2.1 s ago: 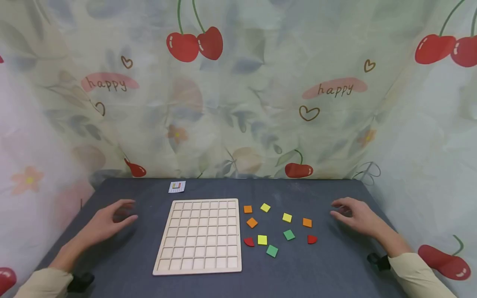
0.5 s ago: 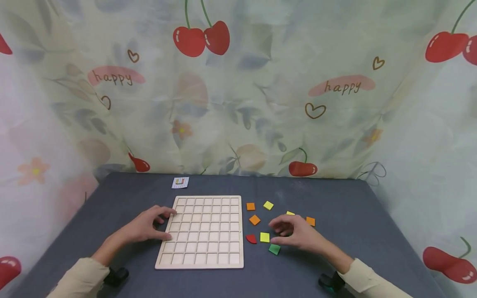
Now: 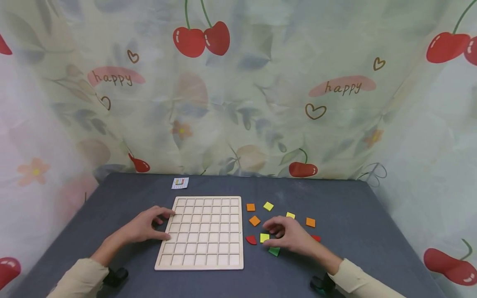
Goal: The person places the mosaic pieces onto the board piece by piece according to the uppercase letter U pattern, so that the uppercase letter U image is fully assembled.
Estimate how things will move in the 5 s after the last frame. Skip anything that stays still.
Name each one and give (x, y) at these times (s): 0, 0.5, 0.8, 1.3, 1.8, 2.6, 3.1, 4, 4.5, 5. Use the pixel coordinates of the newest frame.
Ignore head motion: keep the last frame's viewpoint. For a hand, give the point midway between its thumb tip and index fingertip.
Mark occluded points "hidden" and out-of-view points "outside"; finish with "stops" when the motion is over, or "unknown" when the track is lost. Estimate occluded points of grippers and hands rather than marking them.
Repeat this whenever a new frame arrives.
yellow square tile: (265, 238) (265, 238) (265, 237) (264, 238) (264, 239) (264, 235) (265, 226) (252, 227) (239, 225) (224, 218)
right hand: (262, 232) (260, 234) (260, 235) (260, 235) (259, 236) (260, 233) (262, 224) (251, 222) (240, 220) (225, 214)

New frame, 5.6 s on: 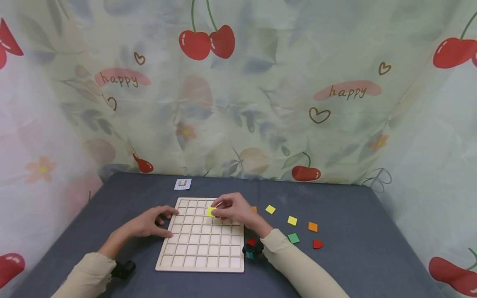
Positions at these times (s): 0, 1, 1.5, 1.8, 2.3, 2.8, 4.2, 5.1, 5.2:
yellow square tile: (212, 212) (193, 209) (192, 209) stops
right hand: (214, 208) (196, 204) (193, 205) (193, 206) (192, 206) (193, 206) (218, 203) (257, 206) (262, 206)

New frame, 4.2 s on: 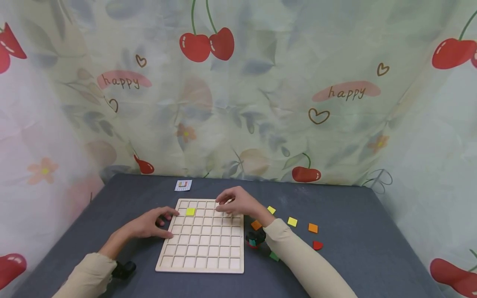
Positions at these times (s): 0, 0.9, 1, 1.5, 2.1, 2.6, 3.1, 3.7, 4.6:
right hand: (219, 203) (257, 206) (262, 207) (281, 209) (287, 214) (287, 217) (287, 218) (286, 218) (286, 214)

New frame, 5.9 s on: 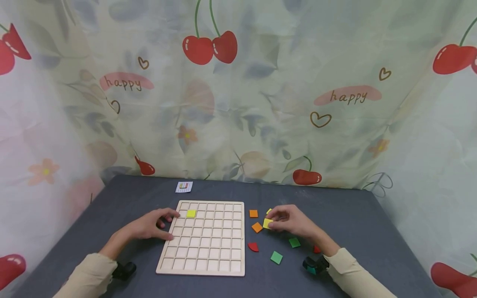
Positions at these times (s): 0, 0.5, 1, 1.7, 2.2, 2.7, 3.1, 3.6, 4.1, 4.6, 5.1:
yellow square tile: (268, 223) (259, 226) (252, 229) (239, 225) (225, 223) (214, 223) (207, 222) (202, 219) (194, 219) (189, 221) (188, 221)
right hand: (266, 220) (258, 222) (252, 222) (239, 220) (227, 218) (216, 218) (208, 216) (203, 214) (195, 213) (191, 215) (190, 216)

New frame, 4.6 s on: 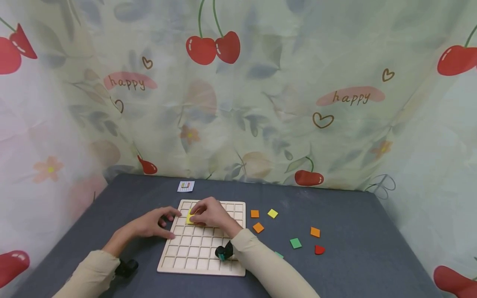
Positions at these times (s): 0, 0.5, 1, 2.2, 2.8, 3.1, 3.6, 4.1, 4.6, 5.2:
right hand: (193, 214) (192, 215) (192, 216) (193, 215) (205, 210) (214, 209) (233, 210) (251, 211) (265, 207) (271, 205)

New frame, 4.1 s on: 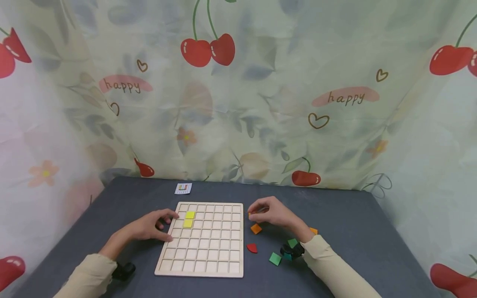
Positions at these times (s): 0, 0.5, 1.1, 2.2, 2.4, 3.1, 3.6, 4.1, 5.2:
right hand: (249, 213) (263, 208) (269, 206) (268, 211) (268, 212) (266, 211) stops

